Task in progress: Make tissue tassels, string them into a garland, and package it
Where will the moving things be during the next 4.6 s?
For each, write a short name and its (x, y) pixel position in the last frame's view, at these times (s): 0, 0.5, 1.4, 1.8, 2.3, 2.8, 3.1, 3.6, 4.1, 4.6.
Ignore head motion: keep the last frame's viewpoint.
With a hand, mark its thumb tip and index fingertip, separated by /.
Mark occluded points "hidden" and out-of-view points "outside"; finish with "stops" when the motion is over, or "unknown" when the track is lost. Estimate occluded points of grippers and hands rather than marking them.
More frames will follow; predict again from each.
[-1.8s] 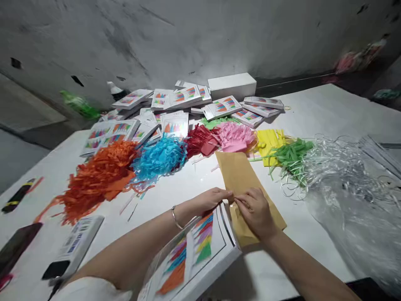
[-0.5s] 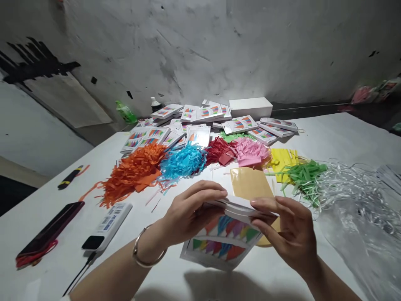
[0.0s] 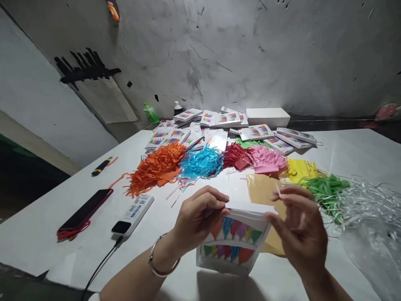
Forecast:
printed tassel garland box: (233, 239) (229, 241) (227, 245) (227, 236) (221, 227) (204, 116) stops
brown sticker sheet: (266, 201) (266, 201) (266, 201) (266, 201) (266, 201) (266, 201) (266, 201) (273, 212) (280, 202) (281, 203)
clear plastic bag: (376, 255) (376, 255) (376, 255) (376, 255) (376, 255) (376, 255) (376, 255) (376, 255) outside outside
bundle of silver-white ribbons: (370, 203) (370, 203) (370, 203) (370, 203) (370, 203) (370, 203) (370, 203) (370, 203) (370, 203) (383, 197)
left hand: (226, 210)/(222, 212) (221, 209)/(221, 212) (225, 212)/(225, 215) (220, 208)/(211, 184) (212, 220)/(217, 207) (217, 148)/(219, 150) (212, 211)/(216, 207) (238, 250)/(246, 232) (275, 234)/(279, 231) (313, 206)/(319, 203)
right hand: (271, 212)/(282, 200) (246, 211)/(248, 213) (245, 212)/(235, 206) (249, 225)/(247, 209) (258, 226)/(254, 215) (258, 225)/(256, 219) (251, 227)/(248, 225) (286, 243)/(284, 227) (372, 231)/(380, 226) (350, 213)/(347, 201)

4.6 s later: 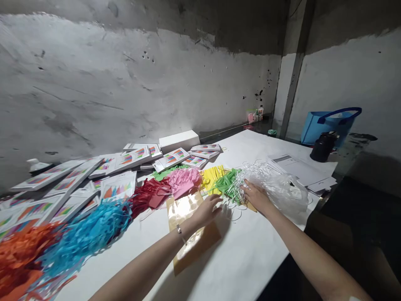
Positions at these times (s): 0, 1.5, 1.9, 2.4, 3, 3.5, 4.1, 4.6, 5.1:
clear plastic bag: (283, 193) (258, 199) (256, 207) (253, 208) (253, 210) (253, 211) (250, 206) stops
bundle of silver-white ribbons: (254, 174) (268, 172) stops
stack of green fringed tissue: (229, 184) (229, 184) (229, 184) (229, 184) (229, 184) (229, 184) (229, 184) (226, 179) (201, 205)
left hand: (220, 207)/(224, 201) (233, 200)/(236, 199) (237, 204)/(242, 205) (234, 204)/(240, 199) (243, 229)/(248, 218) (238, 228)/(246, 218) (226, 198)/(229, 199) (221, 171)/(220, 169) (195, 194)/(198, 193)
right hand: (245, 195)/(241, 187) (237, 211)/(237, 204) (257, 185)/(260, 180) (248, 186)/(250, 182) (246, 186)/(249, 182) (254, 194)/(256, 189) (266, 198)/(264, 193) (250, 226)/(244, 225) (222, 214)/(215, 208)

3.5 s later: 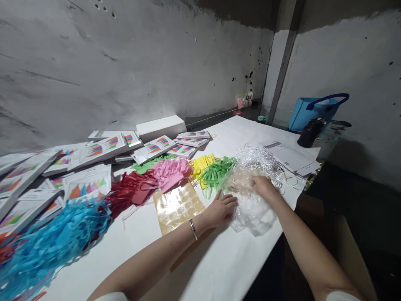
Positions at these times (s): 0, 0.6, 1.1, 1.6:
stack of green fringed tissue: (217, 172) (217, 172) (218, 169) (193, 199)
left hand: (233, 216)/(241, 206) (220, 189)/(223, 189) (213, 161)/(211, 158) (187, 188)/(190, 187)
right hand: (247, 182)/(249, 177) (261, 186)/(258, 182) (247, 216)/(241, 215) (218, 208)/(211, 202)

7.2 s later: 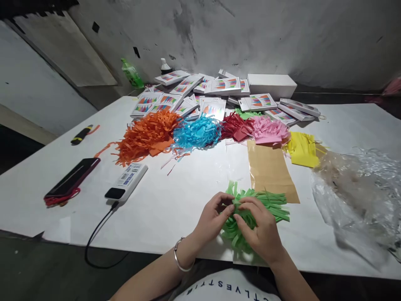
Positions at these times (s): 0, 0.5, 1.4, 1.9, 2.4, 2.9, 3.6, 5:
stack of green fringed tissue: (254, 216) (253, 218) (254, 221) (250, 223) (243, 230) (236, 231) (187, 156) (172, 163)
single green fringed tissue sheet: hidden hidden hidden hidden hidden hidden (280, 195) (247, 202)
left hand: (234, 205)/(234, 201) (239, 212)/(237, 200) (234, 211)/(239, 203) (228, 209)/(239, 199) (234, 204)/(242, 205) (231, 209)/(232, 213) (155, 141)/(158, 138) (231, 206)/(247, 206)
right hand: (239, 214)/(237, 213) (238, 211)/(244, 219) (242, 212)/(241, 215) (246, 210)/(237, 200) (251, 208)/(242, 205) (253, 207)/(246, 208) (311, 195)/(305, 199) (269, 209)/(253, 191)

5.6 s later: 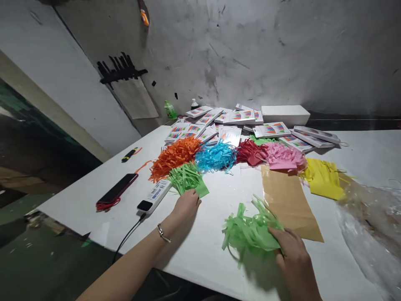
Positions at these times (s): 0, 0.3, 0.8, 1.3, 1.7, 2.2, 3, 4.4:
stack of green fringed tissue: (189, 181) (189, 177) (287, 146) (335, 171) stops
single green fringed tissue sheet: (254, 232) (252, 229) (252, 222) (266, 215) (274, 230) (255, 237) (282, 224) (240, 232)
left hand: (201, 199)/(200, 200) (196, 194)/(195, 198) (301, 126)/(301, 128) (336, 185)/(329, 184) (278, 224)/(269, 225) (247, 227)/(241, 233) (258, 256)/(259, 248) (229, 247)/(235, 246)
right hand: (284, 247)/(269, 230) (285, 251)/(268, 231) (275, 241)/(268, 231) (282, 230)/(273, 225) (298, 246)/(287, 225) (285, 244)/(267, 226) (321, 227)/(304, 206) (250, 251)/(241, 248)

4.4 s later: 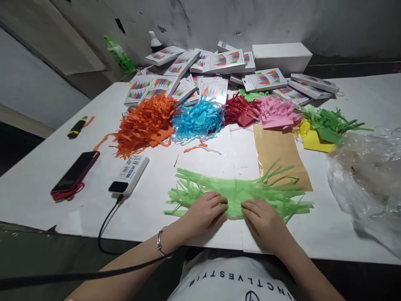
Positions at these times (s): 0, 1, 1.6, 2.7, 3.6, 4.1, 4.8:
left hand: (224, 213)/(230, 211) (224, 187)/(220, 193) (223, 184)/(220, 190) (219, 188)/(217, 195) (223, 191)/(225, 195) (223, 196)/(220, 197) (218, 189)/(221, 193)
right hand: (247, 214)/(237, 212) (250, 191)/(253, 198) (247, 188)/(246, 191) (243, 187)/(245, 192) (236, 193)/(236, 195) (248, 189)/(244, 195) (243, 188)/(240, 194)

